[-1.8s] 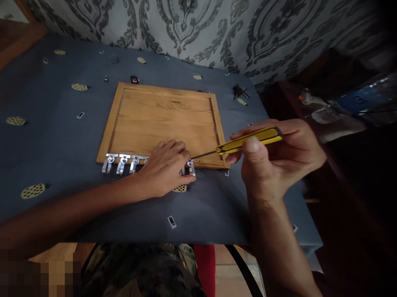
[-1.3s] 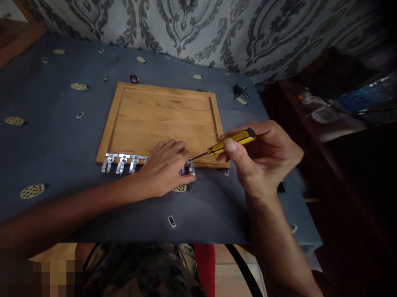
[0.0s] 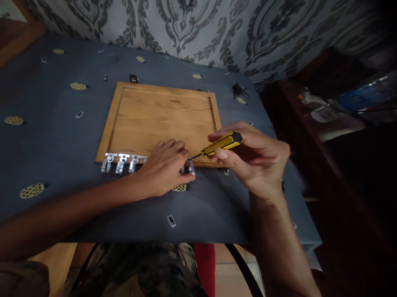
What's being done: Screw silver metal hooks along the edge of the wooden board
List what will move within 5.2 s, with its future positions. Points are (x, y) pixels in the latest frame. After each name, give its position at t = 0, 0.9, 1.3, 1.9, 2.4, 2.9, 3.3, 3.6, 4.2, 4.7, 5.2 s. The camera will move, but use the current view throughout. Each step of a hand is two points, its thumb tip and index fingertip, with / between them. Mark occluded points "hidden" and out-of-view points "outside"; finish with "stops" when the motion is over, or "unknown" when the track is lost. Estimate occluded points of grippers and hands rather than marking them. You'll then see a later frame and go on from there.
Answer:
yellow and black screwdriver: (217, 147) (226, 143) (221, 144) (220, 148) (221, 148) (225, 145) (223, 145) (223, 145) (220, 149) stops
right hand: (207, 152)/(213, 150) (214, 142)/(227, 147) (208, 147)/(220, 139) (210, 151)/(220, 144) (218, 144)/(226, 141) (223, 140)/(229, 140) (218, 141)/(225, 141) (215, 143)/(223, 140) (211, 149)/(218, 144) (210, 154)/(214, 151) (209, 147)/(223, 151)

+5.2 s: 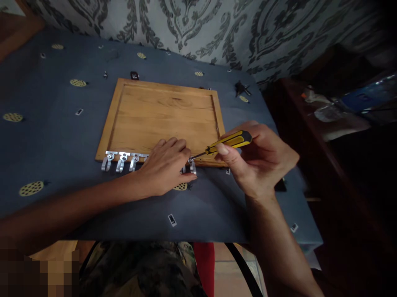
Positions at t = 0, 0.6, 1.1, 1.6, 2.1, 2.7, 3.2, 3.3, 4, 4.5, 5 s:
yellow and black screwdriver: (222, 145) (228, 143) (224, 149) (222, 158) (231, 144) (227, 147) (225, 150) (226, 150) (224, 149) stops
right hand: (212, 146)/(226, 150) (221, 138)/(228, 149) (207, 151)/(222, 151) (204, 159)/(221, 157) (219, 136)/(230, 136) (212, 145)/(223, 144) (211, 156)/(215, 148) (209, 156)/(215, 150) (211, 155)/(217, 152) (205, 156)/(217, 153) (206, 153)/(222, 156)

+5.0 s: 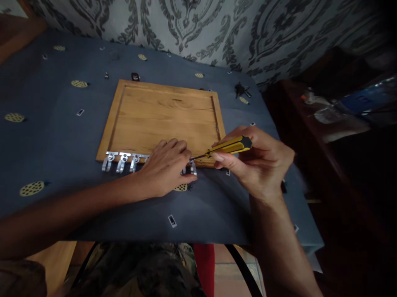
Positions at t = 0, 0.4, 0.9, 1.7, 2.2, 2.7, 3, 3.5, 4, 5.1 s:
yellow and black screwdriver: (223, 149) (222, 149) (236, 143) (231, 137) (211, 134) (205, 136) (207, 134) (204, 137) stops
right hand: (206, 154)/(222, 157) (207, 151)/(222, 157) (229, 138)/(235, 145) (228, 126)/(231, 138) (217, 119)/(220, 123) (212, 125)/(212, 122) (210, 130)/(216, 124) (215, 147)/(210, 146) (202, 170)/(192, 163) (198, 171)/(189, 164)

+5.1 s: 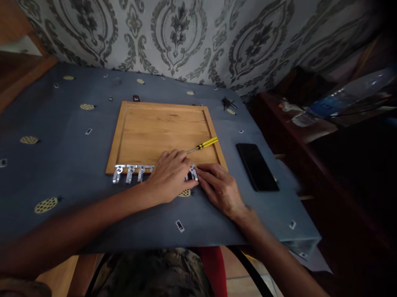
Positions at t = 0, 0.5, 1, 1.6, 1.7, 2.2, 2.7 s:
left hand: (194, 180)/(187, 169) (193, 178)/(184, 166) (150, 140)/(146, 136) (136, 138)/(134, 137) (137, 139)/(135, 138) (188, 180)/(185, 164) (190, 182)/(182, 171)
right hand: (199, 177)/(190, 171) (198, 178)/(190, 173) (198, 178)/(189, 173) (196, 179)/(189, 172) (197, 179)/(189, 173) (193, 182)/(189, 173) (193, 181)/(190, 173)

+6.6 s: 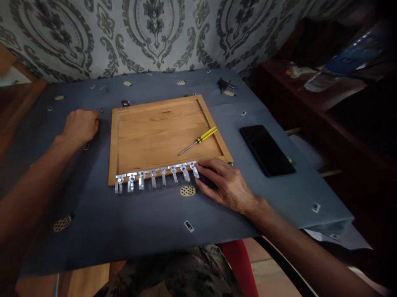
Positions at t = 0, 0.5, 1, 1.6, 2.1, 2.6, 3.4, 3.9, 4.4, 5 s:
small silver screw: hidden hidden hidden (122, 120) (198, 162) (198, 162) (199, 162) (199, 162) hidden hidden
left hand: (96, 121)/(96, 122) (97, 120)/(96, 122) (97, 121)/(96, 122) (119, 121)/(121, 122) (190, 160)/(193, 163) (190, 163)/(191, 167) (196, 164)/(191, 165) (198, 157)/(192, 161) (165, 160)/(162, 156) (158, 190)/(153, 172)

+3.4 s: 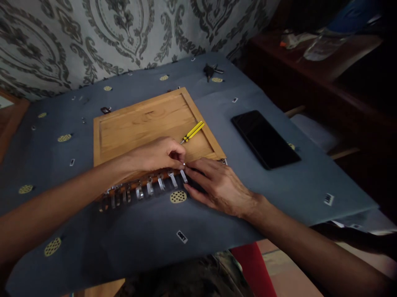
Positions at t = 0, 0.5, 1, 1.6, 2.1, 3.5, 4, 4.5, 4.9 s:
left hand: (181, 167)/(176, 169) (181, 160)/(175, 165) (143, 169)/(143, 164) (145, 200)/(138, 181) (145, 199)/(137, 184) (148, 192)/(140, 178) unknown

